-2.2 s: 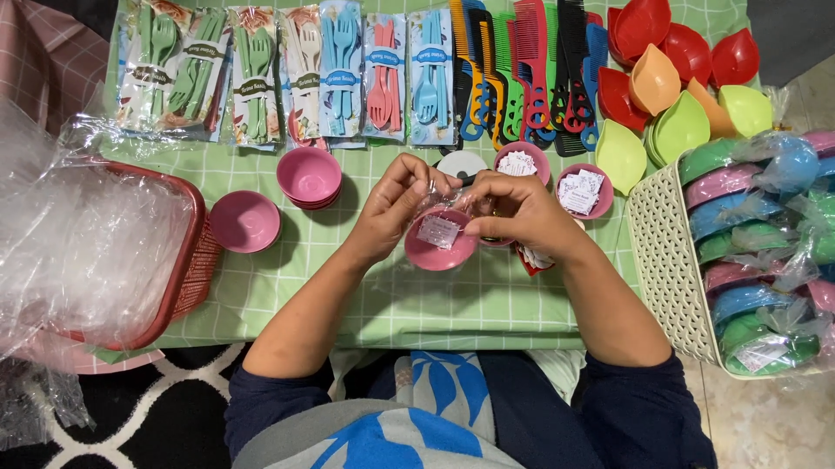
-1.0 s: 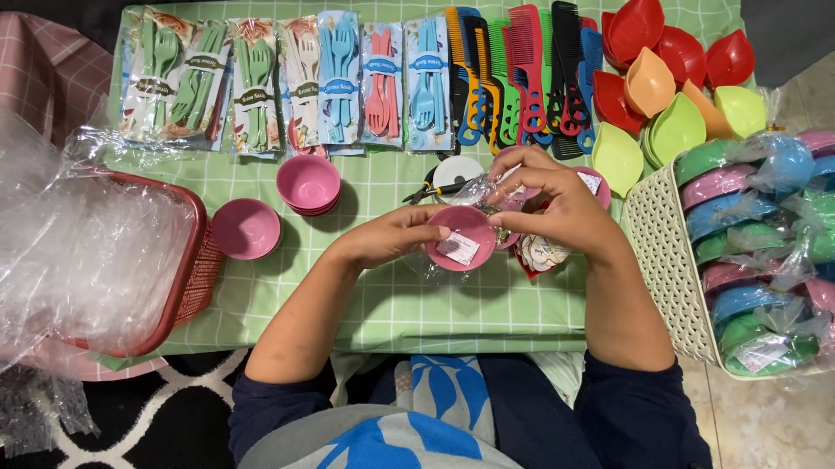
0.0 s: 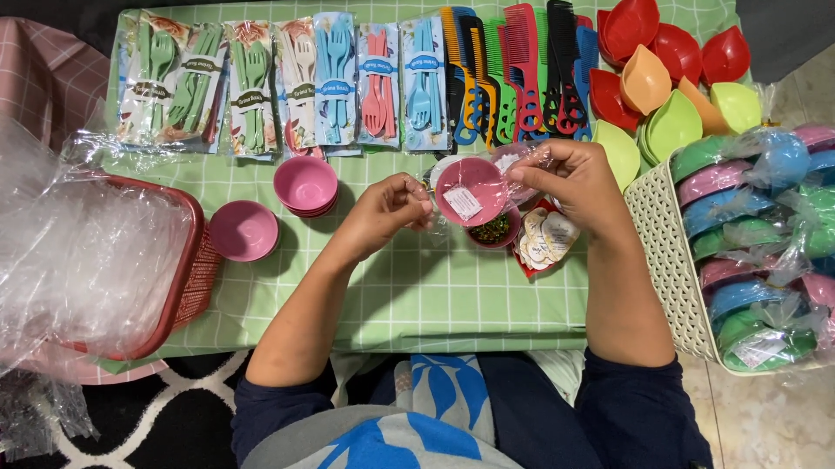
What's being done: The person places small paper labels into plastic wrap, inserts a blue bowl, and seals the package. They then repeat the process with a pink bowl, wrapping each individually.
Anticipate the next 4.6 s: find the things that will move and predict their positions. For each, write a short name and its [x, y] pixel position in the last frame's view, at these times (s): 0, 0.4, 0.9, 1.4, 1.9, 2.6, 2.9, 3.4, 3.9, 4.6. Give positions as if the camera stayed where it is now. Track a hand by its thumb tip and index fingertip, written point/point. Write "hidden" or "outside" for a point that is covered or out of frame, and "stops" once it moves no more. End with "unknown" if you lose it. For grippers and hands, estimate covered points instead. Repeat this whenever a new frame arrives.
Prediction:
pink bowl with label in clear plastic bag: [470, 191] [462, 191] [458, 201] [450, 200] [443, 200] [457, 242] [444, 272] [443, 222] [440, 224] [440, 265]
left hand: [431, 206]/[428, 199] [426, 195]/[427, 182] [439, 204]/[450, 173] [431, 201]/[444, 183] [429, 199]/[443, 186] [413, 202]/[453, 185] [461, 247]/[480, 226] [433, 193]/[447, 177] [418, 178]/[435, 172] [463, 228]/[472, 230]
right hand: [507, 176]/[511, 170] [515, 178]/[518, 176] [497, 192]/[504, 181] [501, 179]/[492, 164] [503, 193]/[486, 149] [502, 224]/[476, 182] [485, 238]/[451, 205] [483, 173]/[475, 163] [485, 170]/[479, 171] [471, 219]/[459, 209]

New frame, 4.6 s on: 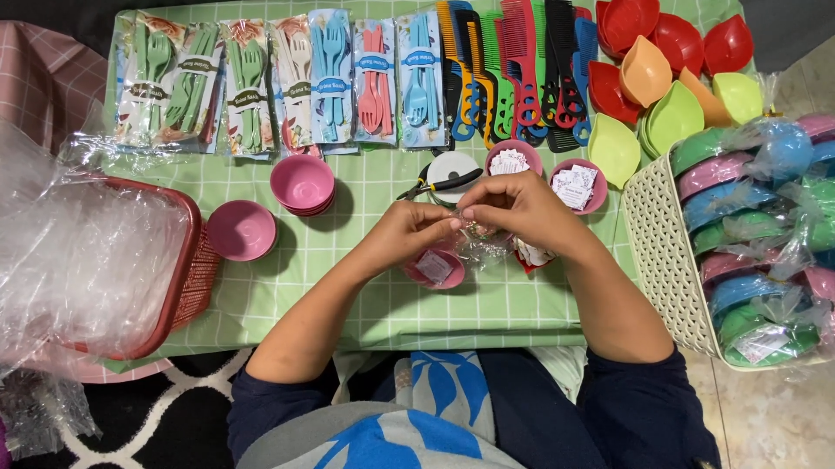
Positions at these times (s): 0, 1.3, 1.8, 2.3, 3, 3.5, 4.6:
pink bowl with label in clear plastic bag: [436, 262] [441, 256] [463, 242] [457, 236] [448, 240] [454, 240] [439, 244]
left hand: [459, 225]/[468, 226] [453, 220]/[453, 229] [458, 224]/[454, 210] [447, 216]/[442, 217] [429, 195]/[431, 200] [446, 211]/[444, 204] [420, 192]/[430, 211]
right hand: [467, 215]/[455, 205] [466, 224]/[463, 221] [468, 214]/[463, 199] [459, 219]/[467, 153] [436, 207]/[435, 202] [453, 193]/[444, 190] [438, 208]/[433, 208]

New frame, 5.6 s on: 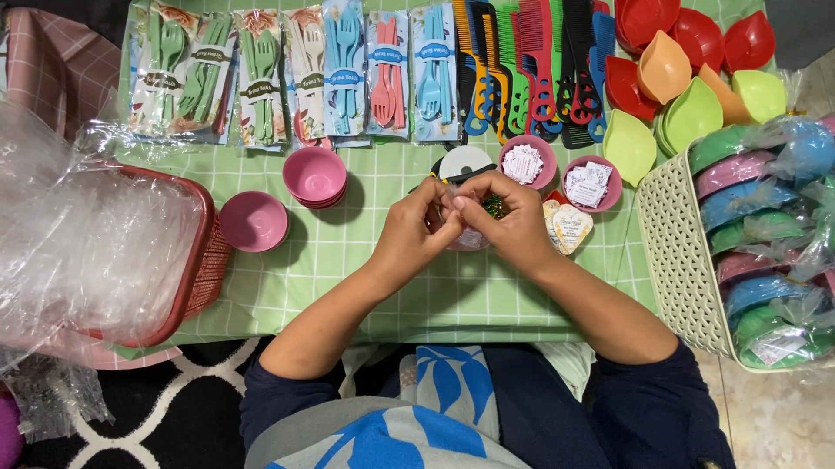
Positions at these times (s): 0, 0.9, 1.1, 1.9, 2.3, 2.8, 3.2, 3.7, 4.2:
pink bowl with label in clear plastic bag: [467, 234] [442, 226] [440, 228] [447, 223] [448, 226] [456, 227] [453, 224] [453, 225] [441, 216]
left hand: [458, 218]/[452, 211] [431, 185]/[438, 198] [434, 184]/[441, 197] [440, 183]/[446, 196] [445, 184]/[446, 195] [450, 189]/[450, 198] [446, 190]/[451, 202] [445, 203]/[443, 204] [435, 191]/[443, 202]
right hand: [452, 202]/[458, 201] [444, 205]/[447, 204] [442, 205]/[444, 201] [451, 202]/[454, 196] [453, 205]/[453, 193] [459, 206]/[453, 199] [460, 202]/[454, 197] [455, 206]/[456, 189] [447, 211]/[442, 207]

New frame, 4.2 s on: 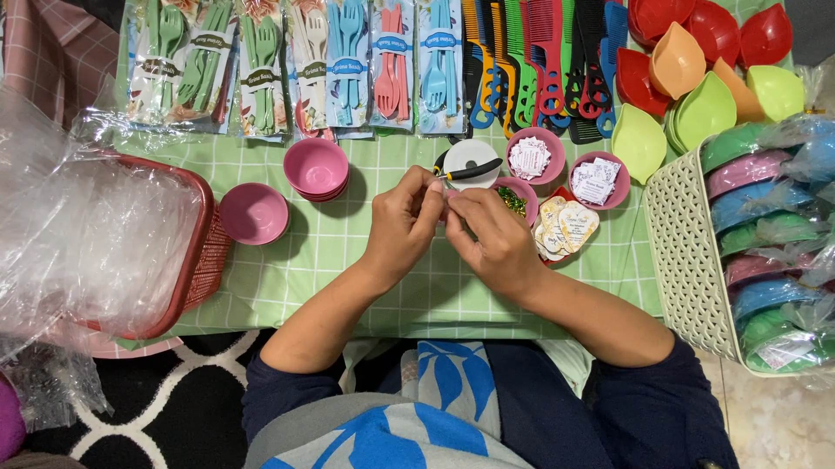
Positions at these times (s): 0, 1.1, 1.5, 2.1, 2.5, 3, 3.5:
pink bowl with label in clear plastic bag: [445, 212] [454, 234] [432, 207] [434, 209] [435, 211] [437, 214] [454, 242]
left hand: [439, 187]/[447, 198] [456, 191]/[465, 199] [426, 155]/[438, 161] [425, 157]/[438, 164] [426, 155]/[440, 165] [430, 161]/[443, 172] [467, 195]/[476, 209]
right hand: [451, 208]/[446, 203] [480, 179]/[480, 184] [519, 199]/[518, 202] [523, 203]/[533, 216] [501, 202]/[500, 197] [503, 188]/[507, 186] [499, 173]/[500, 170]

